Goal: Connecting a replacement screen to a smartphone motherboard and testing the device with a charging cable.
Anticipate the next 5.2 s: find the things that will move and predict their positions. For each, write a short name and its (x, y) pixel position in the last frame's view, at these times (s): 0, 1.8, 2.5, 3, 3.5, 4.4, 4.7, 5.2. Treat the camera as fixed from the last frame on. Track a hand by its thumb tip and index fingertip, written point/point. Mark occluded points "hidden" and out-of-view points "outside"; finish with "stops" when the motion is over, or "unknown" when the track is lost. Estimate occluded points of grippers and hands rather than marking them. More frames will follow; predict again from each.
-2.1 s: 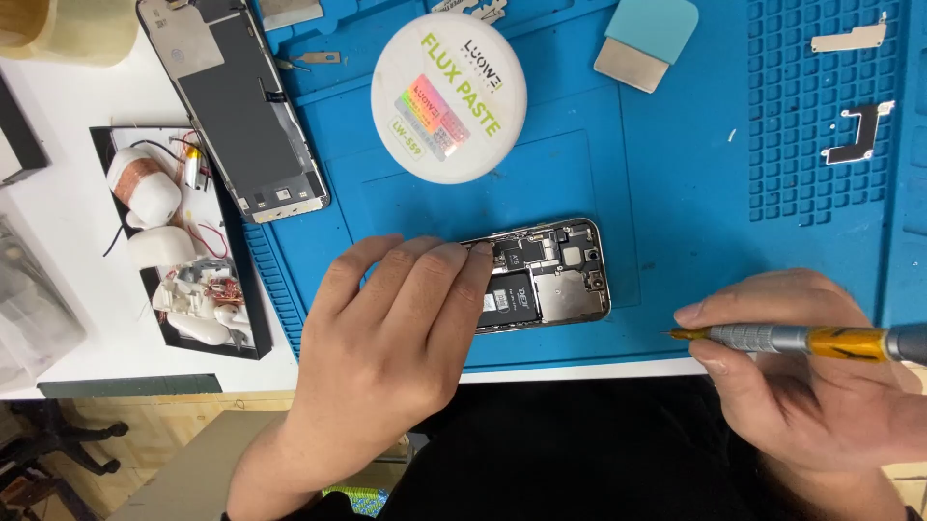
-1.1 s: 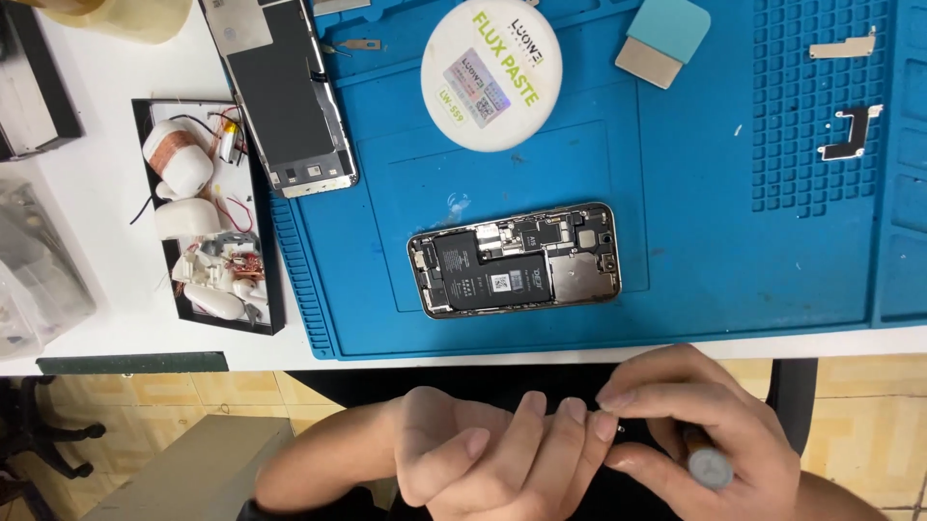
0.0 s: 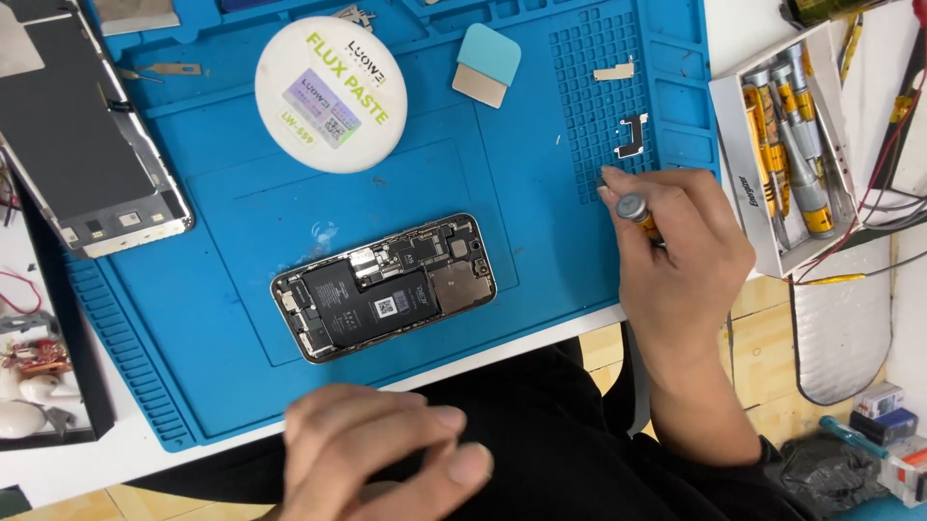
left hand: (475, 430)/(480, 439) (376, 338)/(319, 295) (378, 349)/(333, 302) (399, 330)/(355, 282) (384, 325)/(368, 276) (382, 312)/(371, 276) (377, 313)/(365, 268) (364, 341)/(356, 272)

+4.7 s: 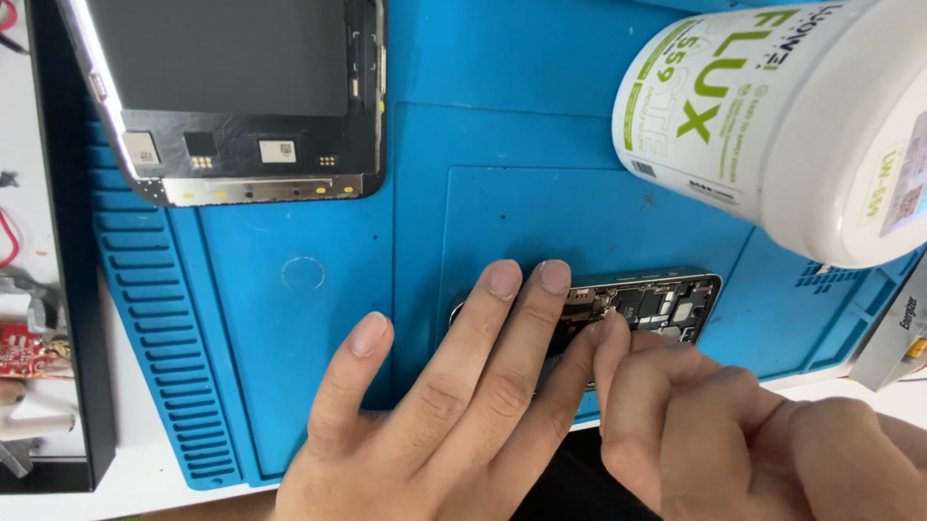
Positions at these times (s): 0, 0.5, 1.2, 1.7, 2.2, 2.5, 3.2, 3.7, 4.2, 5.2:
left hand: (600, 385)/(591, 317) (581, 422)/(596, 327) (572, 428)/(596, 323) (577, 426)/(600, 322) (577, 427)/(585, 319) (569, 424)/(589, 329) (595, 411)/(603, 324) (623, 500)/(615, 364) unknown
right hand: (632, 368)/(653, 327) (679, 377)/(634, 322) (695, 411)/(634, 332) (654, 386)/(653, 329) (648, 364)/(651, 326) (728, 417)/(699, 356) (746, 484)/(746, 375) (744, 485)/(741, 428) outside outside

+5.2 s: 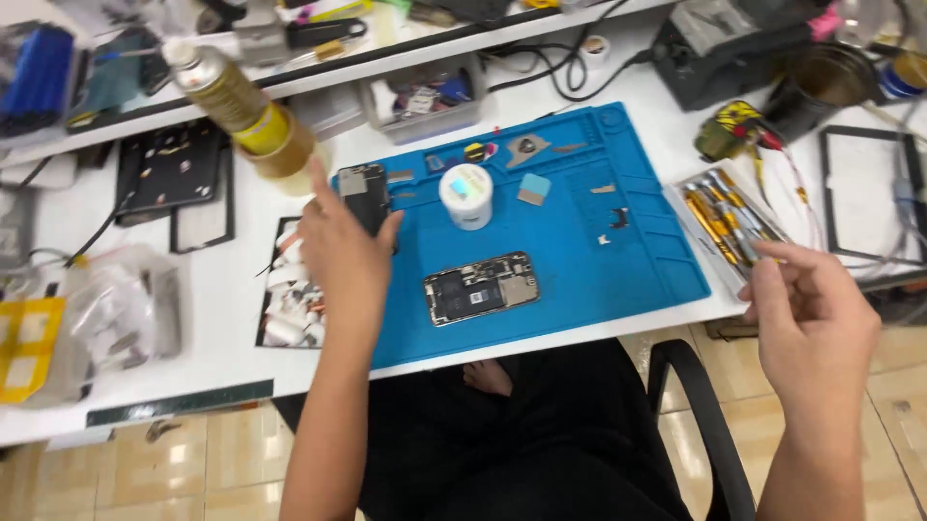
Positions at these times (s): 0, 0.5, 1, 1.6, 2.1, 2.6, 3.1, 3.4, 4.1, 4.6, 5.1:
phone replacement screen: (366, 200) (369, 194) (352, 196) (428, 239) (549, 331) (509, 233) (473, 252) (471, 261) stops
small silver and yellow battery: (334, 230) (334, 230) (334, 230) (334, 230) (334, 230) (363, 229) (288, 251) stops
left hand: (398, 212)/(308, 159) (396, 224)/(322, 158) (369, 225)/(280, 152) (429, 270)/(399, 195) (512, 350)/(512, 287) (378, 229)/(371, 205) (409, 274)/(401, 256) (492, 292)/(477, 274) (503, 301)/(482, 288) stops
right hand: (768, 262)/(760, 246) (645, 289)/(629, 276) (590, 248)/(570, 240) (515, 231)/(496, 177) (603, 317)/(592, 302) (552, 227)/(548, 217) (523, 242)/(517, 232) (523, 253)/(517, 241) (518, 265)/(514, 248) stops

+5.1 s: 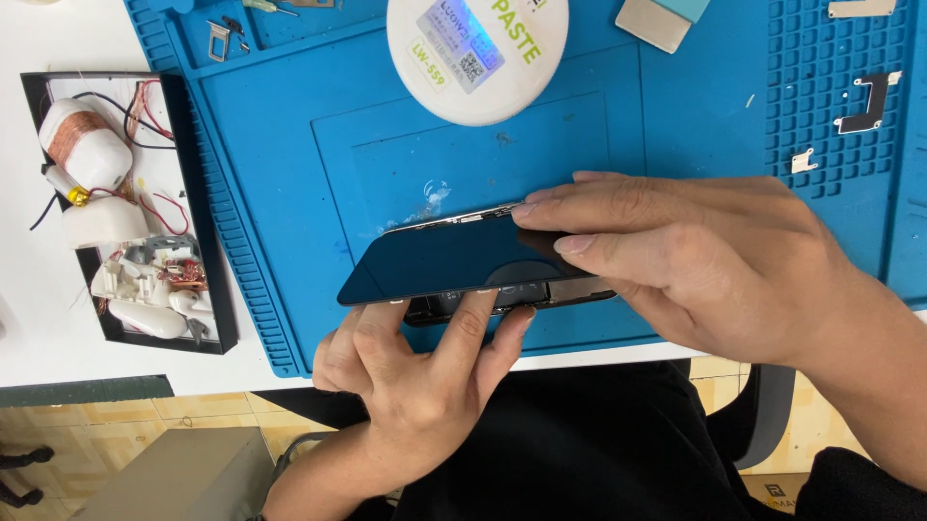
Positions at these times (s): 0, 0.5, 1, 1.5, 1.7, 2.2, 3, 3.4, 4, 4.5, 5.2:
phone replacement screen: (471, 260) (469, 257) (466, 257) (460, 259) (456, 261) (459, 258) (459, 256) (468, 248) stops
left hand: (530, 320)/(489, 288) (533, 319)/(486, 291) (540, 319)/(490, 287) (540, 319)/(487, 287) (544, 322)/(484, 291) (542, 322)/(486, 285) (567, 318)/(496, 283) (558, 314)/(493, 271) (550, 320)/(495, 266) (525, 326)/(457, 270) (513, 328)/(453, 275)
right hand: (576, 267)/(578, 235) (574, 265)/(572, 233) (576, 265)/(574, 233) (569, 266)/(556, 239) (583, 271)/(544, 227) (588, 264)/(538, 214) (585, 250)/(534, 224) (569, 252)/(541, 225) (583, 251)/(560, 209) (579, 251)/(561, 209) (573, 253)/(548, 209)

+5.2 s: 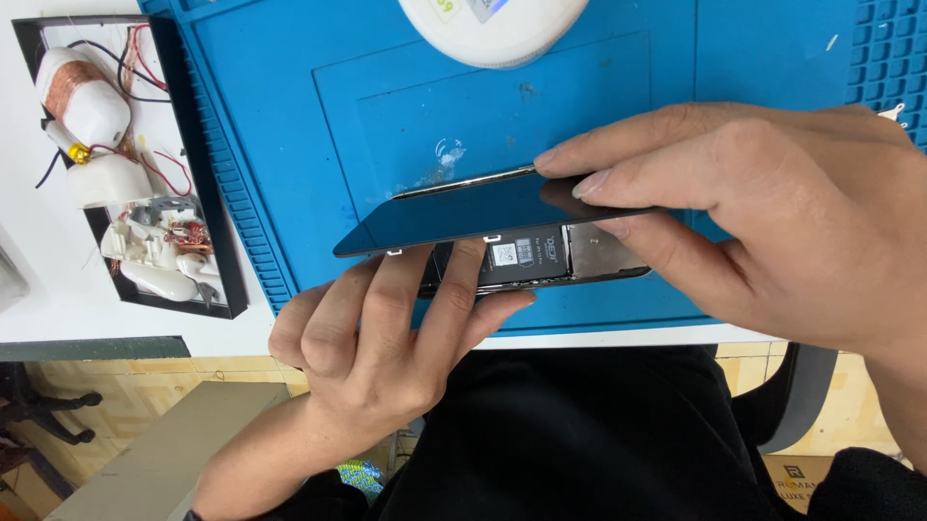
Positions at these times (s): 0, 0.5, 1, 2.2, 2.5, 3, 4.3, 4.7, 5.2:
phone replacement screen: (492, 211) (512, 180) (516, 170) (509, 136) (530, 165) stops
white flux paste jar: (492, 17) (492, 17) outside (504, 46) stops
left hand: (533, 304)/(470, 244) (531, 298)/(477, 226) (546, 108)/outside (430, 286)/(383, 271) (481, 289)/(457, 245) (486, 297)/(473, 225) (491, 310)/(476, 226) stops
right hand: (606, 223)/(580, 172) (615, 185)/(586, 126) (616, 160)/(613, 117) (637, 133)/(645, 48) (675, 312)/(664, 220) (553, 321)/(525, 267) (536, 276)/(528, 251) (534, 287)/(531, 259) (527, 282)/(524, 256)

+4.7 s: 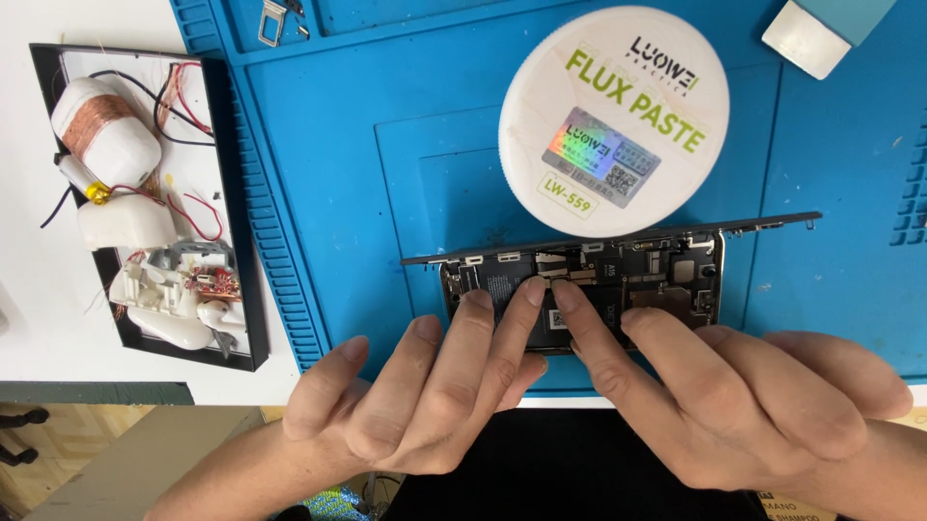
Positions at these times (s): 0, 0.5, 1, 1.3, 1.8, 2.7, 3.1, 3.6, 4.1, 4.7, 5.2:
phone replacement screen: (611, 239) (611, 239) (611, 239) (611, 239) (611, 239) (627, 339) (638, 344) (711, 401) (707, 395) (708, 390) (734, 413)
open smartphone body: (579, 294) (579, 294) (579, 294) (579, 294) (579, 294) (579, 294) (579, 294) (641, 332) (621, 326) (625, 322) (652, 340)
left hand: (551, 382)/(536, 290) (547, 377)/(538, 291) (548, 377)/(536, 295) (547, 380)/(539, 295) (518, 408)/(480, 363) (521, 413)/(575, 347) (537, 405)/(607, 342) (682, 441)/(777, 361) (648, 405)/(764, 347) (651, 407)/(748, 352) (686, 421)/(794, 400)
right hand: (579, 345)/(579, 318) (574, 341)/(573, 316) (581, 336)/(580, 313) (586, 334)/(579, 306) (573, 324)/(572, 297) outside outside outside outside outside outside

